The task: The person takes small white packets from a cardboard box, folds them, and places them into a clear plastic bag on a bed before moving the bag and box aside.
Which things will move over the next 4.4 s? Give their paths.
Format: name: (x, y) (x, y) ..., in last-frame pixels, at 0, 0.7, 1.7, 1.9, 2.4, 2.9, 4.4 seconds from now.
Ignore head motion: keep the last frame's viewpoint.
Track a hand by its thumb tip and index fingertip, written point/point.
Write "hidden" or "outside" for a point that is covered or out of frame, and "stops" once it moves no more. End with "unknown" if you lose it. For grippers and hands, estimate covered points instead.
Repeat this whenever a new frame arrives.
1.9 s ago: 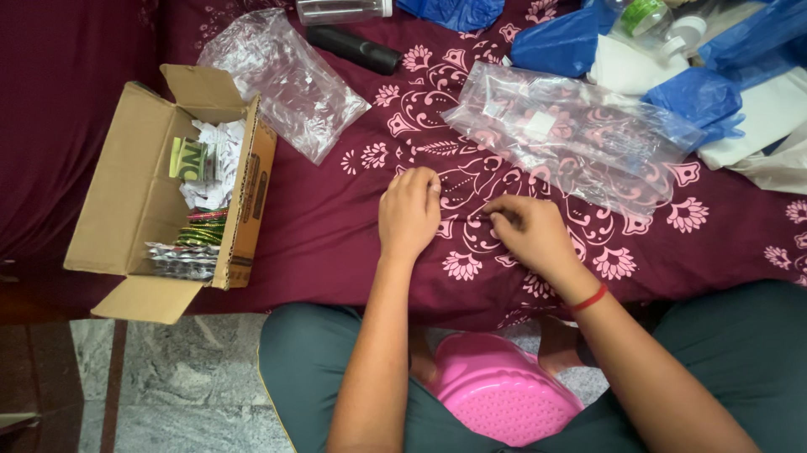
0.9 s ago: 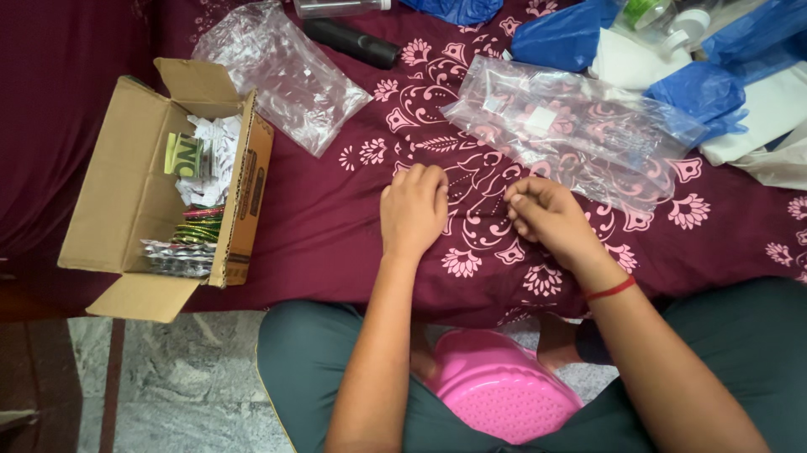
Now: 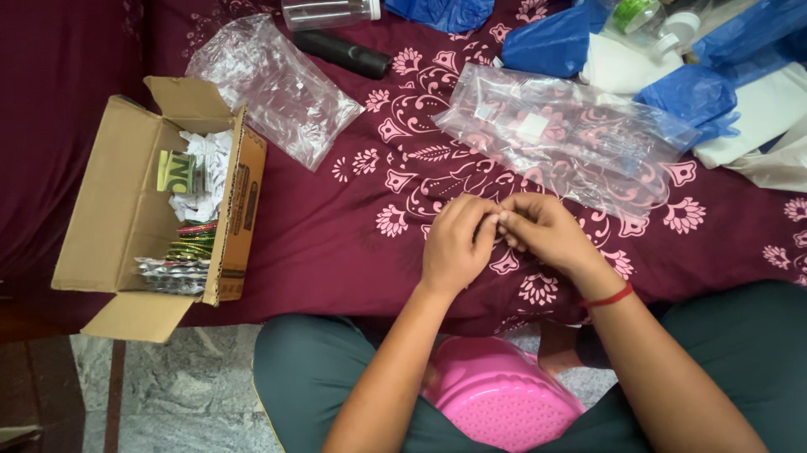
left hand: (493, 216)/(493, 211) (496, 219)/(492, 209) (491, 214)/(496, 214) (508, 238)/(510, 240) (568, 315)/(556, 323) (561, 310)/(551, 319) (206, 177)/(201, 161)
right hand: (501, 215)/(497, 226) (500, 212)/(498, 223) (498, 218)/(503, 213) (512, 244)/(514, 221) (492, 204)/(479, 181) (490, 199)/(488, 192) (592, 239)/(606, 200)

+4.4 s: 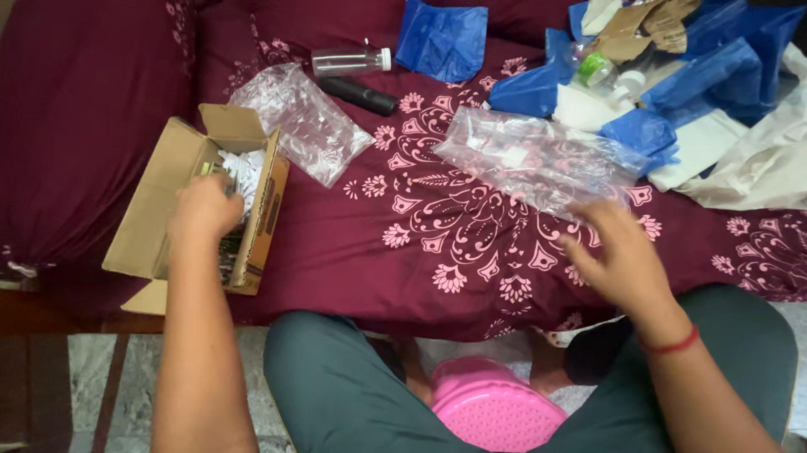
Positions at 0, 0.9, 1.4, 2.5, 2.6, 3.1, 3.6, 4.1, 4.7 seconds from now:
clear plastic bag with white label: (540, 162) (459, 227) (471, 217) (515, 232) (516, 238) (469, 212) (469, 221) (486, 227) (484, 246)
left hand: (233, 189)/(229, 177) (441, 240)/(416, 208) (447, 243)/(414, 204) (460, 256)/(458, 241) (463, 265)/(464, 247) (439, 225)/(448, 212) (426, 224)/(423, 216) (435, 237)/(420, 231) (396, 221)/(384, 196)
right hand: (560, 240)/(570, 207) (501, 255)/(515, 221) (524, 224)/(520, 209) (609, 208)/(663, 162) (607, 216)/(641, 171) (566, 190)/(568, 180) (584, 196)/(580, 190) (606, 192)/(603, 189) (599, 191)/(612, 158)

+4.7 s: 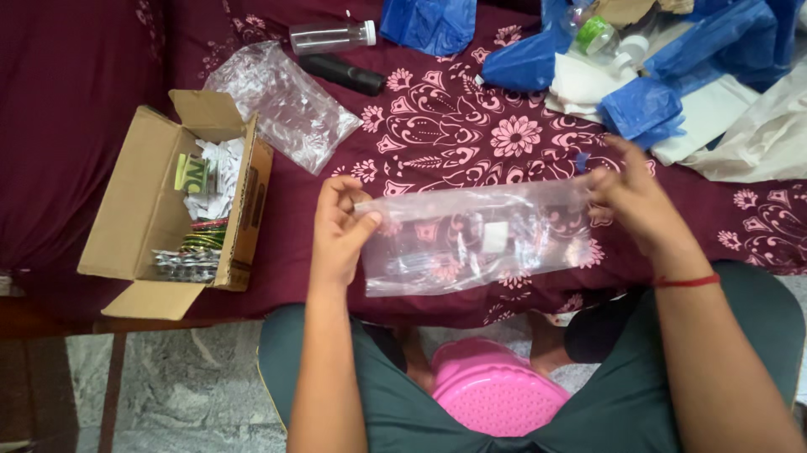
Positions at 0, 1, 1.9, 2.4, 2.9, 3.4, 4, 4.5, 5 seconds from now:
clear plastic bag with white label: (477, 238) (468, 201) (477, 188) (478, 186) (476, 183) (478, 183) (485, 181) (484, 181) (468, 184)
left hand: (382, 218)/(367, 192) (434, 239)/(432, 222) (420, 224)/(415, 210) (392, 223)/(401, 209) (389, 220)/(394, 205) (444, 232)/(438, 205) (462, 248)/(465, 209) (442, 242)/(441, 207) (415, 216)/(414, 186)
right hand: (596, 178)/(609, 141) (578, 189)/(594, 164) (585, 196)/(575, 186) (585, 194)/(575, 184) (507, 231)/(499, 216) (498, 235)/(499, 210) (491, 250)/(501, 197) (530, 238)/(548, 191) (538, 216)/(549, 194)

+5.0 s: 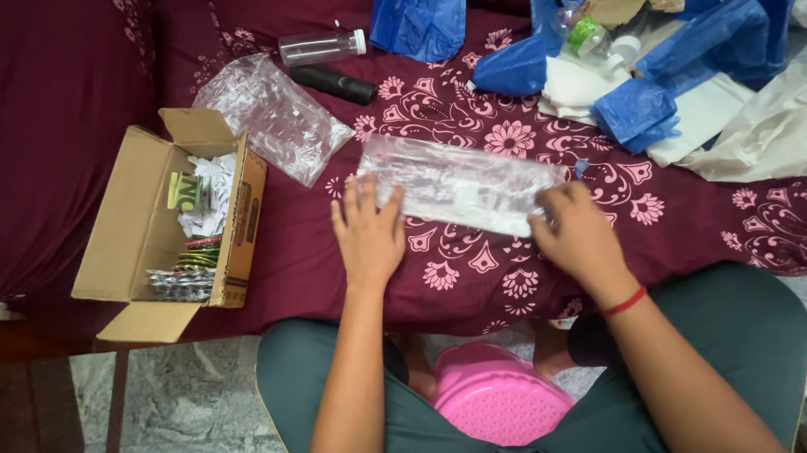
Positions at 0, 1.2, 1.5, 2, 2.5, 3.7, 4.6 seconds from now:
clear plastic bag with white label: (460, 186) (436, 188) (468, 212) (506, 261) (458, 304) (471, 226) (477, 224)
left hand: (408, 219)/(406, 189) (488, 264)/(488, 233) (486, 292)/(497, 272) (485, 332)/(469, 313) (318, 231)/(320, 234) (370, 216)/(364, 206) (368, 221)/(374, 183)
right hand: (530, 217)/(541, 194) (507, 242)/(497, 213) (518, 274)/(508, 240) (516, 303)/(525, 285) (556, 260)/(555, 255) (579, 180)/(572, 173) (576, 192)/(577, 152)

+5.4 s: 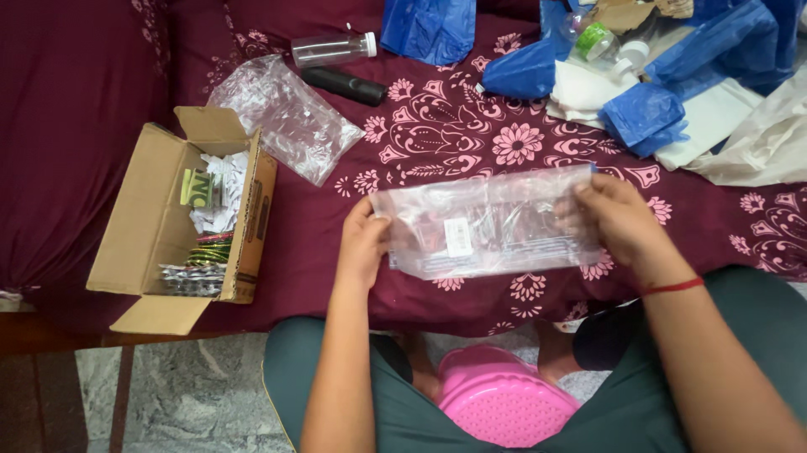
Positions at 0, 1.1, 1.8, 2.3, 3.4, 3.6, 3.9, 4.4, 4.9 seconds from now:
clear plastic bag with white label: (485, 225) (502, 203) (487, 216) (489, 222) (499, 251) (490, 239) (506, 222) (487, 225) (485, 237)
left hand: (384, 216)/(390, 197) (456, 230)/(449, 226) (447, 229)/(439, 195) (448, 230)/(437, 197) (461, 232)/(450, 199) (456, 228)/(435, 190) (474, 262)/(431, 189) (459, 252)/(432, 182) (450, 245)/(430, 184)
right hand: (577, 186)/(567, 187) (598, 176)/(569, 173) (537, 220)/(530, 220) (533, 226)/(529, 216) (561, 208)/(556, 188) (516, 242)/(510, 214) (538, 219)/(555, 180) (528, 242)/(524, 200) (514, 252)/(510, 217)

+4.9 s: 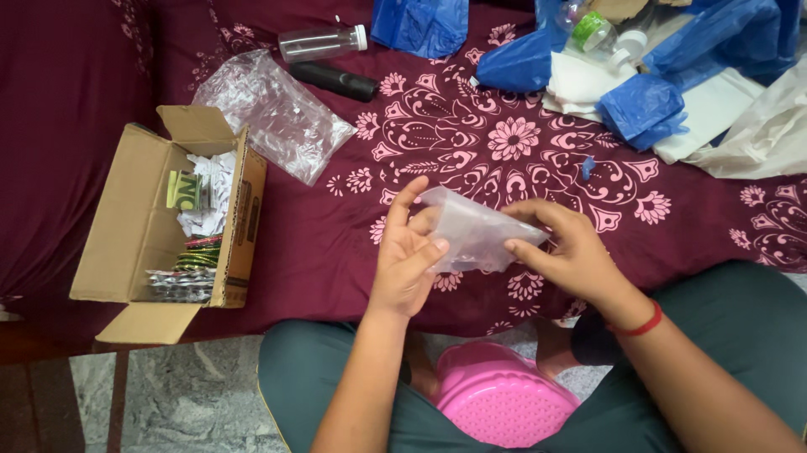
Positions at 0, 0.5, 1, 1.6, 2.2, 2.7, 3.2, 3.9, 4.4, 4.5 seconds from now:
clear plastic bag with white label: (480, 234) (499, 244) (492, 237) (486, 242) (476, 242) (481, 252) (487, 254) stops
left hand: (444, 243)/(423, 180) (457, 231)/(469, 216) (470, 240)/(462, 214) (478, 241)/(481, 230) (450, 222)/(460, 220) (461, 227)/(461, 232) (468, 227)/(477, 233) (473, 226)/(485, 236) stops
right hand: (510, 248)/(506, 212) (525, 231)/(517, 222) (519, 224)/(507, 213) (508, 234)/(507, 210) (486, 246)/(474, 243) (476, 263)/(469, 240) (495, 238)/(481, 239) stops

